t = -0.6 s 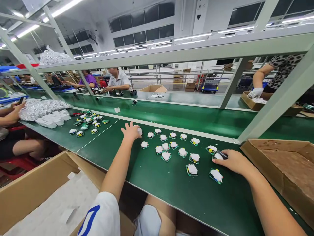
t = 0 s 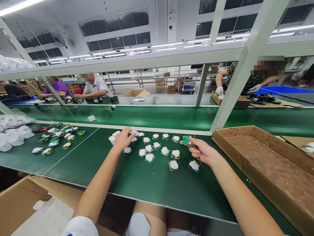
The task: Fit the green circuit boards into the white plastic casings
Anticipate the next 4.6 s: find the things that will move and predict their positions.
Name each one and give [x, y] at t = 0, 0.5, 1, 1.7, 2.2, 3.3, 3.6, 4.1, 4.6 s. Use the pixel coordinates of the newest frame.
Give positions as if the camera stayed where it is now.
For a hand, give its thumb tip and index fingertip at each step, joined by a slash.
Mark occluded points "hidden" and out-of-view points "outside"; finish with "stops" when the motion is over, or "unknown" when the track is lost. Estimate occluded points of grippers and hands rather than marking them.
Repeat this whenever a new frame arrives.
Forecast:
green circuit board: [185, 140] [178, 145] [176, 148] [173, 152] [174, 151] [170, 148] [170, 147] [166, 145] [169, 147]
white plastic casing: [133, 133] [166, 141] [168, 147] [168, 148] [171, 149] [165, 146] stops
thin black hand tool: [196, 146] [189, 144] [187, 148] [183, 154] [182, 148] [189, 145] [187, 147] [188, 150] [186, 148]
left hand: [135, 133]/[135, 133] [172, 151]/[168, 132] [176, 157]/[176, 142] [176, 158]/[176, 143] [173, 153]/[177, 145] [170, 153]/[173, 141] [169, 151]/[171, 141] [170, 149]/[168, 139] [168, 151]/[170, 140]
right hand: [187, 136]/[190, 141] [178, 148]/[176, 139] [174, 152]/[176, 142] [171, 155]/[169, 145] [168, 151]/[172, 142] [183, 144]/[181, 143] [181, 145]/[178, 146] [180, 147]/[177, 150] [181, 145]/[178, 147]

